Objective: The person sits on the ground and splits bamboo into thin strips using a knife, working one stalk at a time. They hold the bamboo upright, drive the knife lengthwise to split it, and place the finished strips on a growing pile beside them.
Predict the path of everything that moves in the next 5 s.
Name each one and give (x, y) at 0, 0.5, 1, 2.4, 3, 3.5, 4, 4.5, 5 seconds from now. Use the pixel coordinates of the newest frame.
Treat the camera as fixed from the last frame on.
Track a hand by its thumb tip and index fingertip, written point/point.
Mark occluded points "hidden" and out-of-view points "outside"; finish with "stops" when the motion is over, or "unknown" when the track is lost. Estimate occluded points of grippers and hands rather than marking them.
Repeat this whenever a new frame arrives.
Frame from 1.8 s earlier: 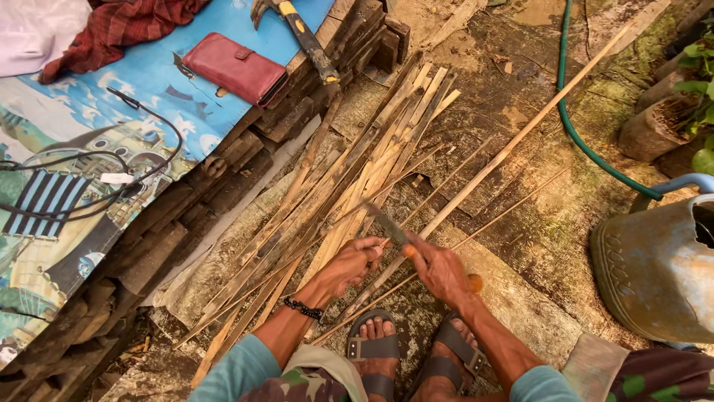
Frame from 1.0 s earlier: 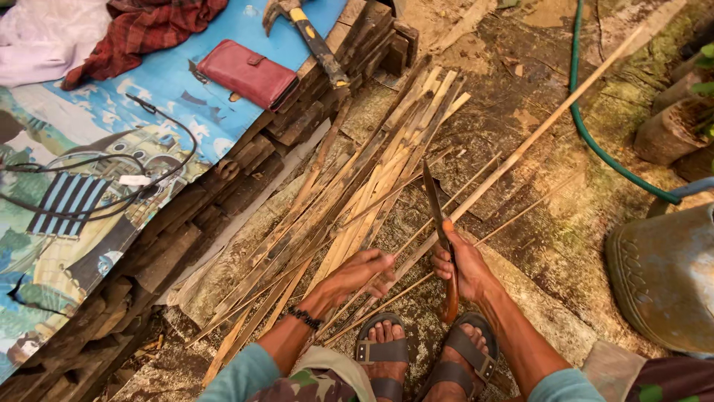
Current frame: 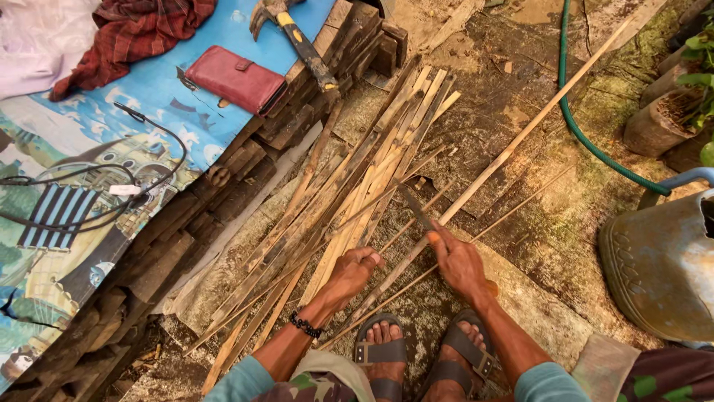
knife with wooden handle: (427, 224) (429, 223) (444, 215) (402, 235) (425, 222) (471, 215) (472, 212) (477, 204) (436, 225)
thin bamboo strip: (396, 236) (399, 238) (393, 247) (393, 237) (395, 242) (388, 243) (392, 245) (361, 273) (361, 270)
left hand: (377, 257)/(383, 269) (375, 264)/(380, 277) (365, 273)/(367, 286) (371, 258)/(383, 261) (368, 263)/(379, 268) (359, 264)/(371, 272) (363, 268)/(374, 270) (347, 279)/(358, 275) (332, 281)/(354, 269)
right hand: (427, 238)/(429, 221) (446, 225)/(449, 206) (462, 225)/(462, 213) (420, 247)/(418, 227) (437, 235)/(436, 218) (468, 223)/(469, 220) (452, 222)/(449, 228) (459, 216)/(458, 215) (446, 235)/(443, 239)

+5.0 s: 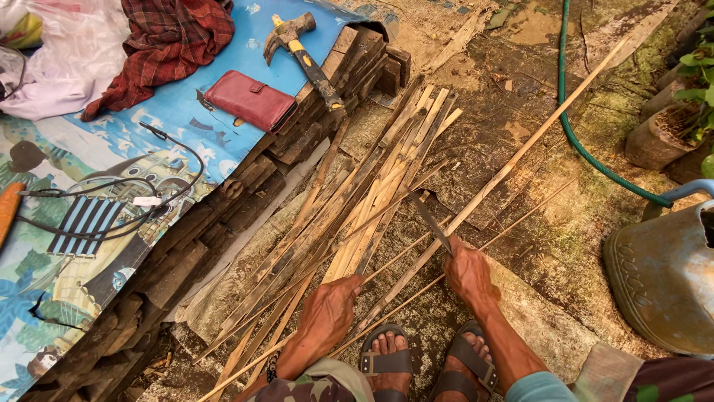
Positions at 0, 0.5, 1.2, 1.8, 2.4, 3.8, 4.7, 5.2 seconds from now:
knife with wooden handle: (442, 237) (484, 225) (460, 227) (467, 213) (436, 228) (456, 225) (396, 239) (387, 248)
thin bamboo strip: (368, 279) (358, 276) (441, 108) (431, 149) (433, 214) (414, 245) (436, 195) (434, 200)
left hand: (340, 290)/(362, 278) (330, 290)/(350, 282) (439, 201)/(437, 182) (399, 218)/(408, 225) (382, 268)/(388, 281) (377, 285)/(378, 297) (372, 261)/(380, 267) (375, 265)/(381, 270)
right hand: (452, 246)/(449, 251) (474, 238)/(478, 223) (437, 236)/(437, 248) (466, 230)/(473, 213) (440, 239)/(440, 227) (465, 219)/(444, 213) (413, 252)/(410, 234) (409, 257)/(401, 240)

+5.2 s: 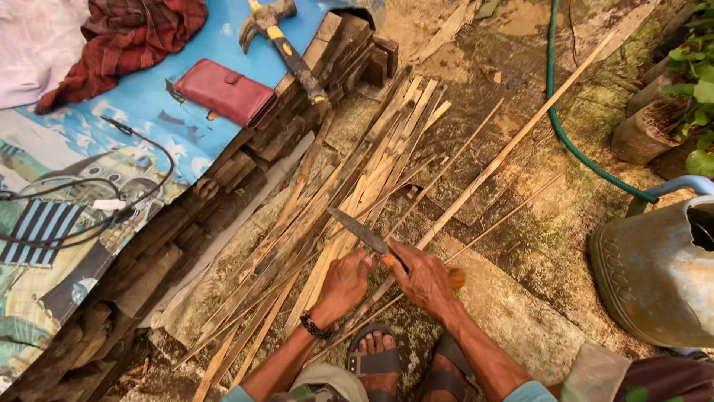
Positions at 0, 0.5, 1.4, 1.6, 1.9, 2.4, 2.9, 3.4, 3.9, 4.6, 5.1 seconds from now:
knife with wooden handle: (376, 242) (380, 239) (371, 246) (401, 225) (409, 226) (376, 241) (402, 222) (389, 231) (417, 210) (409, 222) (465, 204)
thin bamboo strip: (424, 192) (413, 196) (409, 194) (407, 206) (416, 205) (409, 196) (408, 200) (415, 199) (401, 219) (408, 206) (358, 243)
left hand: (363, 259)/(369, 264) (356, 262)/(361, 266) (357, 263)/(358, 272) (353, 268)/(354, 276) (348, 272)/(349, 279) (339, 272)/(340, 278) (329, 278)/(338, 274) (341, 272)/(348, 281) (336, 271)/(338, 282) (339, 274)/(344, 292) (316, 254)/(325, 258)
right hand: (398, 252)/(390, 234) (391, 256)/(389, 237) (387, 257)/(384, 237) (408, 241)/(410, 227) (414, 237)/(417, 223) (392, 251)/(391, 236) (407, 239)/(409, 225) (405, 243)/(402, 226) (420, 233)/(419, 223) (416, 239)/(417, 230) (439, 213)/(441, 222)

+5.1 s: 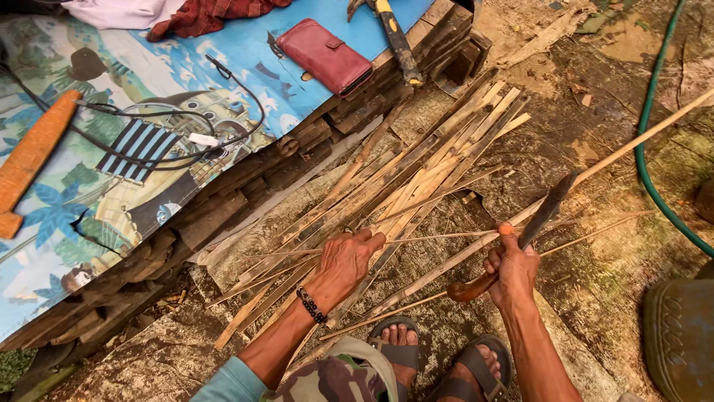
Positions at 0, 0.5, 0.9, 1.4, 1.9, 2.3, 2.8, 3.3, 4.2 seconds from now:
knife with wooden handle: (533, 227) (497, 225) (447, 247) (414, 250) (430, 246) (414, 254) (417, 250) (426, 243) (456, 236)
thin bamboo strip: (413, 239) (441, 244) (479, 182) (465, 186) (470, 184) (476, 177) (472, 176) (471, 185) (473, 189)
left hand: (375, 240)/(377, 245) (427, 249)/(417, 254) (420, 247)/(423, 259) (424, 260)/(428, 273) (427, 264)/(433, 279) (427, 265)/(435, 279) (427, 260)/(434, 273) (429, 262)/(436, 275) (423, 247)/(420, 253)
right hand: (502, 228)/(501, 238) (471, 231)/(467, 238) (449, 253)/(441, 255) (435, 266)/(431, 266) (433, 270)/(431, 280) (438, 262)/(434, 265) (430, 266)/(428, 277) (431, 262)/(426, 271) (446, 262)/(435, 253)

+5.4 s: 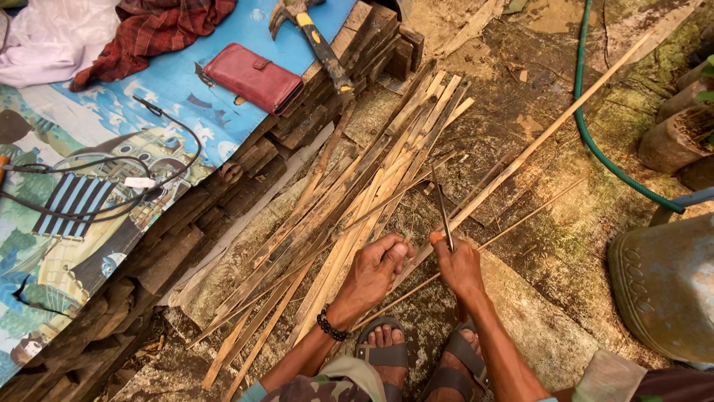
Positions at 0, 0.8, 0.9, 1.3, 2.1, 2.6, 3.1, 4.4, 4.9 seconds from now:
knife with wooden handle: (445, 221) (396, 240) (415, 238) (396, 228) (481, 198) (491, 182) (478, 223) (507, 202) (457, 200)
thin bamboo strip: (399, 268) (394, 266) (395, 264) (399, 254) (449, 233) (445, 182) (442, 232) (450, 229) (426, 237)
left hand: (403, 244)/(409, 256) (395, 245)/(402, 252) (395, 243)/(401, 257) (394, 234)/(402, 233) (448, 258)/(453, 261) (489, 340)/(492, 335) (448, 210)/(443, 201) (427, 271)/(436, 254) (422, 255)/(428, 239)
right hand: (436, 235)/(434, 245) (417, 238)/(411, 243) (436, 234)/(427, 231) (413, 234)/(397, 224) (458, 217)/(446, 210) (460, 223)/(450, 220) (441, 253)/(435, 250) (523, 213)/(511, 213) (487, 219)/(475, 207)

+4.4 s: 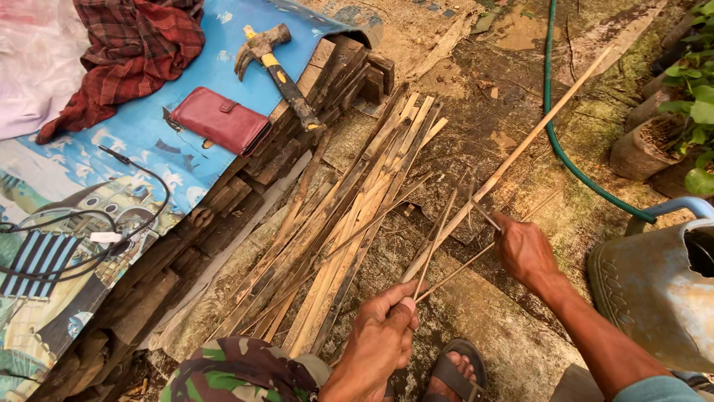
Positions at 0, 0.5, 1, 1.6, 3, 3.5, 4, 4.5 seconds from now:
knife with wooden handle: (489, 219) (438, 220) (446, 212) (517, 179) (402, 268) (412, 246) (483, 231) (387, 286)
thin bamboo strip: (430, 257) (406, 267) (411, 300) (447, 253) (402, 243) (401, 258) (411, 303) (382, 267)
left hand: (409, 304)/(418, 283) (402, 286)/(408, 268) (414, 281)/(426, 273) (420, 307)/(438, 293) (388, 287)/(394, 271) (389, 292)/(392, 275) (361, 380)/(376, 359) (363, 325)/(367, 306)
right hand: (505, 231)/(493, 230) (469, 240)/(456, 227) (431, 238)/(425, 246) (503, 211)/(490, 210) (442, 269)/(428, 264) (448, 258)/(435, 254) (495, 243)/(489, 248) (424, 279)/(413, 280)

